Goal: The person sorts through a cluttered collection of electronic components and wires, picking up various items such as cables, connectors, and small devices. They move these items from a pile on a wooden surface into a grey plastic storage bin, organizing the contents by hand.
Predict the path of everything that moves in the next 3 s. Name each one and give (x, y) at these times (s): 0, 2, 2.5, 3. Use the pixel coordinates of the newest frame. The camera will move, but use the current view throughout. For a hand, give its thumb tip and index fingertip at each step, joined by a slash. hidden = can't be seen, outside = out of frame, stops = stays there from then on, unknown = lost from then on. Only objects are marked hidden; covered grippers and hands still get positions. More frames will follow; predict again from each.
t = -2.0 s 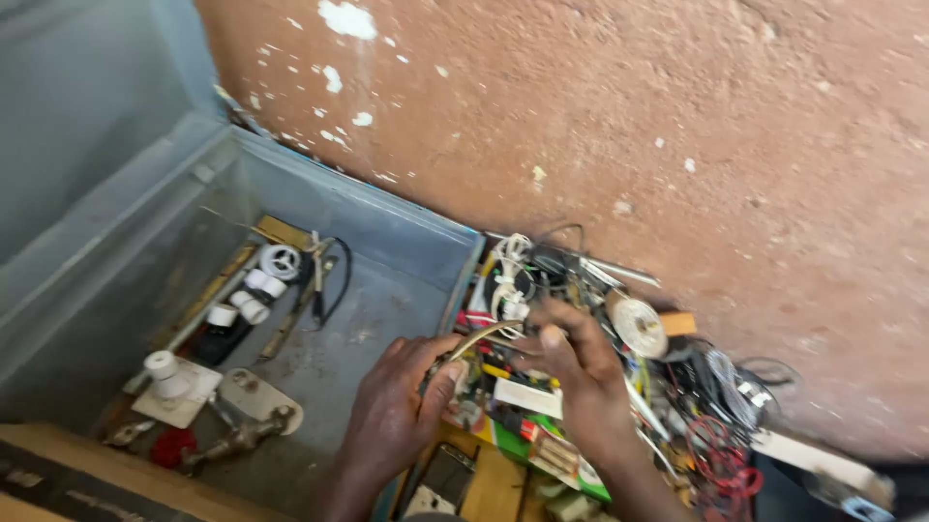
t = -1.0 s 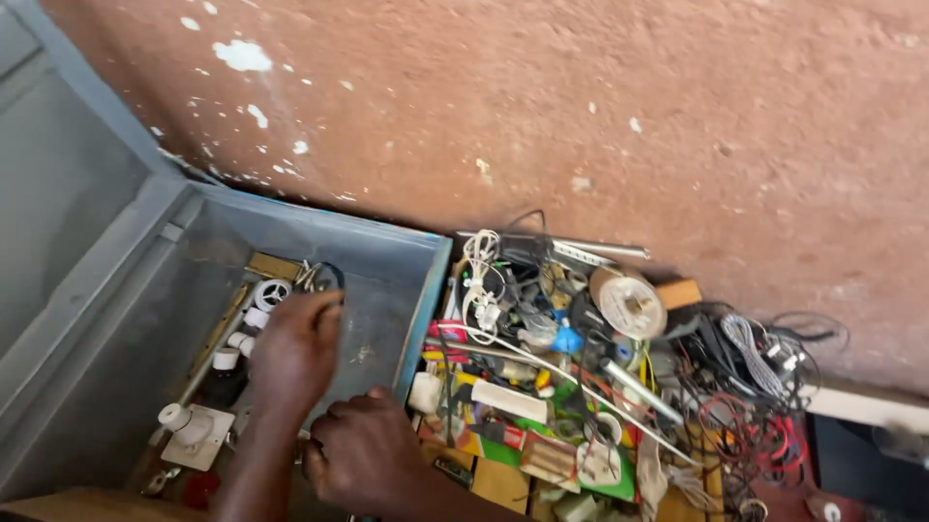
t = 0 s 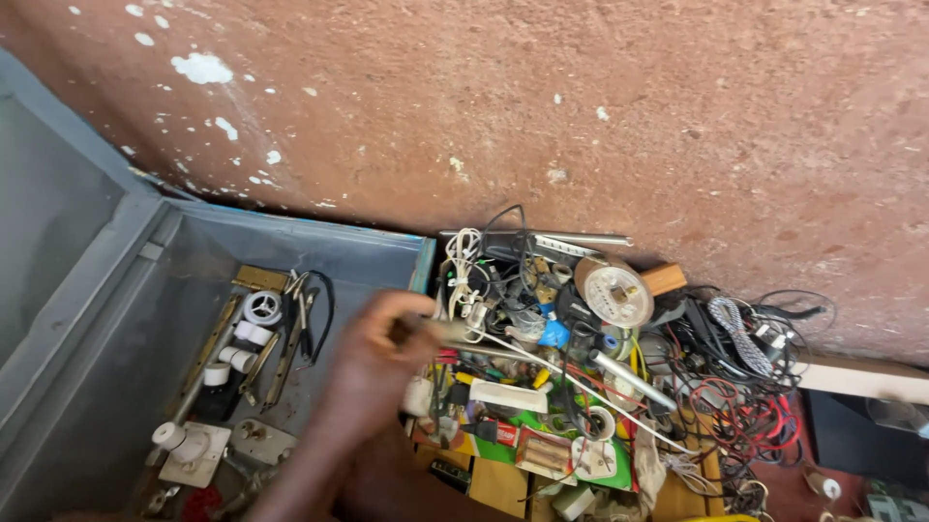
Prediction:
long dull metal rod: (472, 344) hidden (489, 335) (489, 335)
left hand: (425, 339)/(431, 315) (500, 367)/(485, 376) (525, 405)/(510, 399) (476, 353)/(469, 355)

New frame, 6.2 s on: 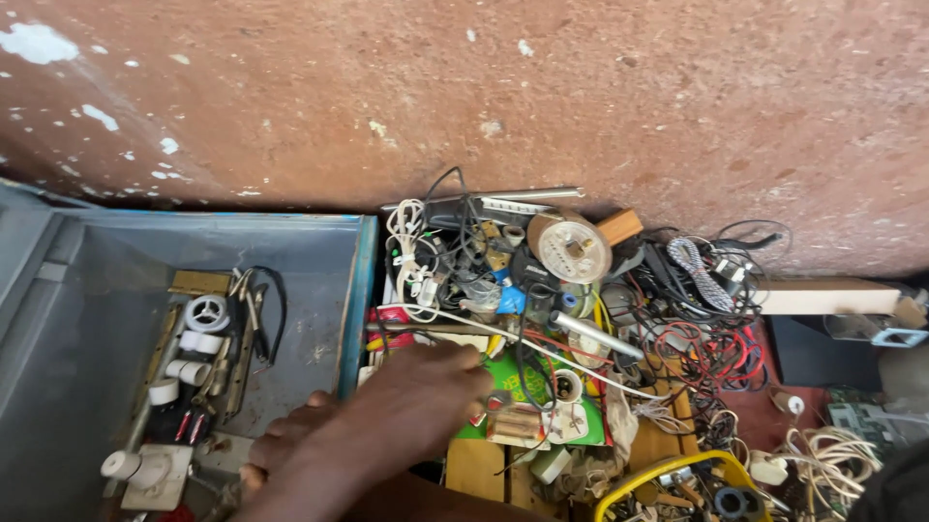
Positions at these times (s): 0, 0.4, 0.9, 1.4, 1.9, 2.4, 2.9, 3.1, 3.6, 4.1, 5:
rusty metal wrench: hidden hidden (223, 381) (227, 393) (239, 391) stops
pack of copper-coloured batteries: (515, 425) (515, 425) (515, 425) (515, 425) (515, 425) hidden hidden hidden (526, 423) (511, 399) (268, 303)
left hand: (461, 404)/(480, 391) (213, 370)/(215, 375) (234, 404)/(240, 405) (218, 330)/(213, 343) (447, 374)/(448, 373) (524, 374)/(560, 371) (570, 381)/(562, 358) (560, 376)/(555, 371) (546, 438)/(528, 403) (512, 429)/(493, 384) (285, 313)/(262, 319)
right hand: outside/(269, 483) (240, 467)/(280, 465) (240, 461)/(280, 462) (243, 459)/(284, 460) (332, 286)/(364, 272) (186, 109)/(232, 100) (331, 295)/(348, 276) (339, 386)/(352, 364) unknown

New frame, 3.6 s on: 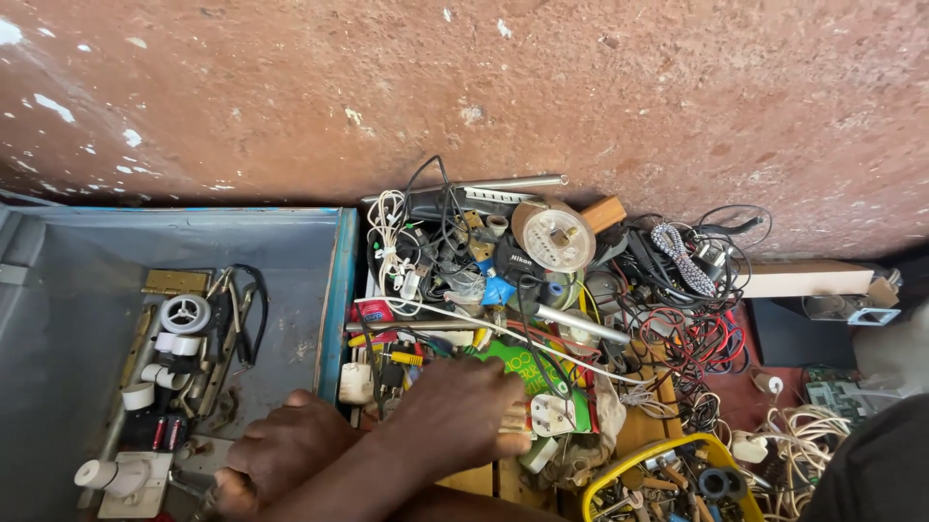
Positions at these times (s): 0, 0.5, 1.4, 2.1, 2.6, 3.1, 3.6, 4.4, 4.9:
pack of copper-coloured batteries: (511, 428) (495, 405) (244, 308) (238, 294) (238, 303) stops
left hand: (531, 444)/(513, 407) (496, 437)/(476, 390) (262, 319)/(237, 326) (259, 298)/(228, 294) (224, 300)/(201, 303) (285, 301)/(303, 282) (272, 395)/(283, 381) (345, 435)/(364, 358) (371, 419)/(376, 374)

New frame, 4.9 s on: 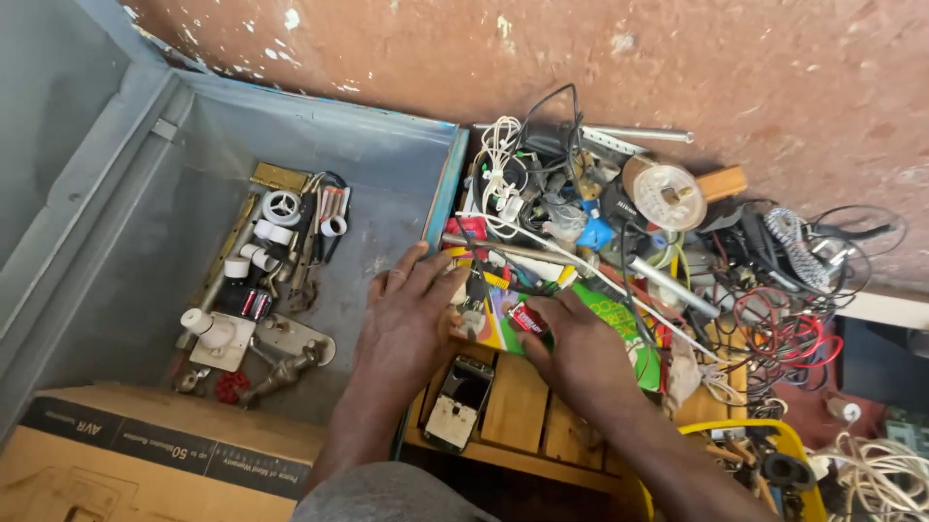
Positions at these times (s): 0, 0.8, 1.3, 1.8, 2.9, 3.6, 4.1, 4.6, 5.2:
off-white plug adapter: hidden (350, 289) (317, 282) (340, 278) stops
black and white mobile phone: (459, 402) (459, 402) (477, 405) (488, 344) (276, 175) stops
red Eveready battery: (528, 320) (528, 320) (528, 320) (528, 320) (528, 320) (508, 321) (430, 308) hidden hidden
round white three-pin plug: (610, 354) (610, 354) (610, 354) (610, 354) (610, 354) (601, 356) (595, 358) (562, 334) (536, 308)
short cable with coloured RCA plugs: (504, 274) (504, 274) (504, 274) (504, 274) (504, 274) (504, 274) (504, 274) (504, 274) (502, 297)
green decoder box: (559, 319) (559, 319) (559, 319) (559, 319) (559, 319) (559, 319) (559, 319) (559, 319) (534, 326)
left hand: (452, 313)/(467, 272) (349, 300)/(354, 280) (297, 280)/(308, 279) (367, 347)/(393, 353) (309, 199)/(312, 187) (467, 315)/(465, 299) (412, 295)/(439, 285) (472, 315)/(466, 271) (498, 318)/(479, 297)
right hand: (520, 338)/(530, 304) (461, 393)/(446, 377) (473, 384)/(466, 360) (441, 413)/(454, 283) (313, 402)/(312, 374) (506, 334)/(508, 320) (573, 373)/(572, 334) (547, 346)/(553, 315) (519, 312)/(532, 271)

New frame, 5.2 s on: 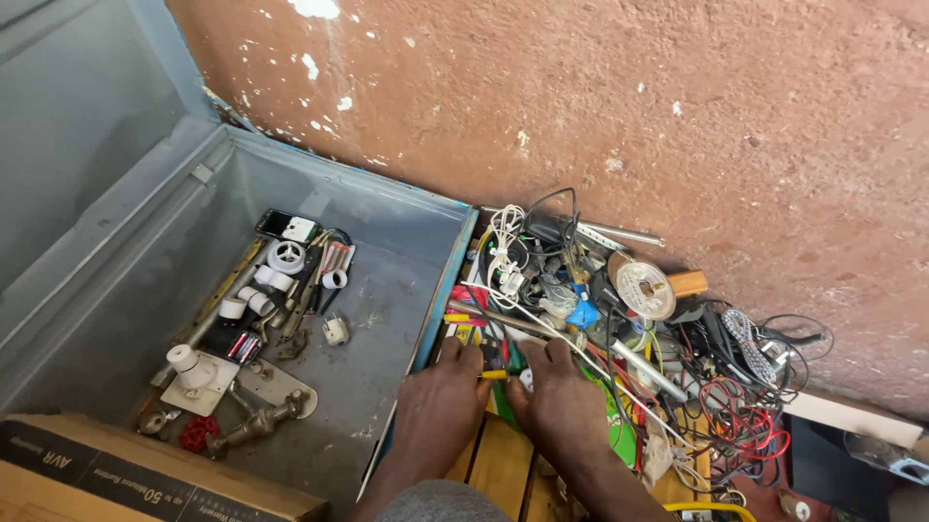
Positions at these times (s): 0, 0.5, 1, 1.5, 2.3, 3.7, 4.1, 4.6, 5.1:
round white three-pin plug: (525, 378) (542, 377) (563, 401) (600, 420) (549, 385) (363, 399) stops
short cable with coloured RCA plugs: (496, 365) (502, 374) (511, 382) (517, 375) (497, 367) (333, 259) (343, 241) stops
small black plug adapter: hidden hidden hidden (474, 349) (467, 362) hidden hidden (276, 313) (287, 252)
left hand: (492, 384)/(475, 363) (493, 389)/(475, 362) (496, 395)/(474, 372) (490, 369)/(500, 333) (492, 368)/(495, 357) (329, 250)/(323, 252) (316, 246)/(309, 245) (242, 279)/(284, 286) (292, 259)/(294, 242)
right hand: (510, 381)/(525, 343) (530, 377)/(526, 348) (525, 398)/(532, 378) (567, 393)/(553, 387) (506, 348)/(509, 357) (327, 384)/(334, 377) stops

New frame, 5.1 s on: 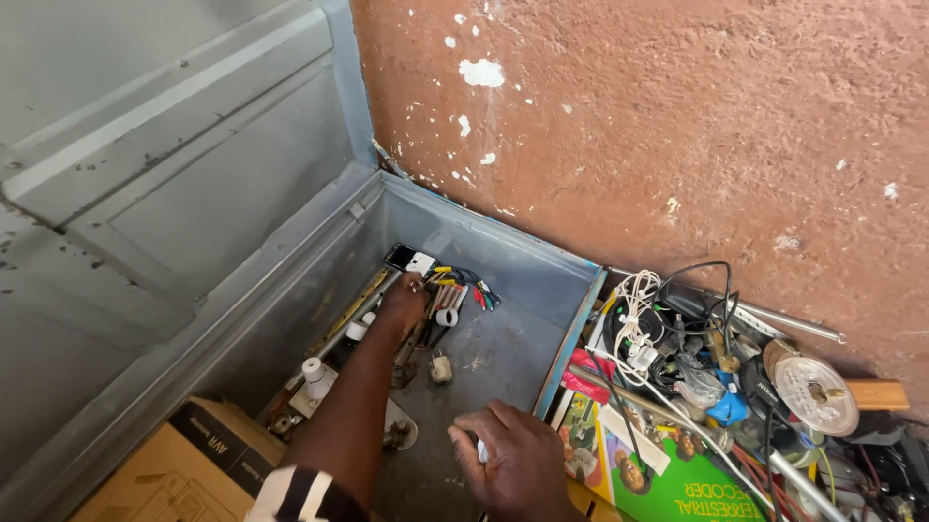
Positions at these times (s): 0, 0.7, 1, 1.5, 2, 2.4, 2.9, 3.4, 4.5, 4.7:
black battery holder with batteries: (359, 368) (359, 368) (359, 368) (359, 368) (359, 372) (359, 374) (333, 427) hidden hidden hidden
red Eveready battery: (398, 356) (412, 361) (424, 369) (419, 375) (414, 381) (414, 381) (414, 381) hidden hidden hidden
left hand: (418, 293)/(420, 276) (402, 357)/(426, 346) (420, 374)/(426, 361) (421, 375)/(421, 366) (368, 362)/(354, 358) (360, 368)/(351, 363) (342, 375)/(347, 379) (412, 380)/(415, 360) (393, 372)/(397, 379) (439, 319)/(439, 317)

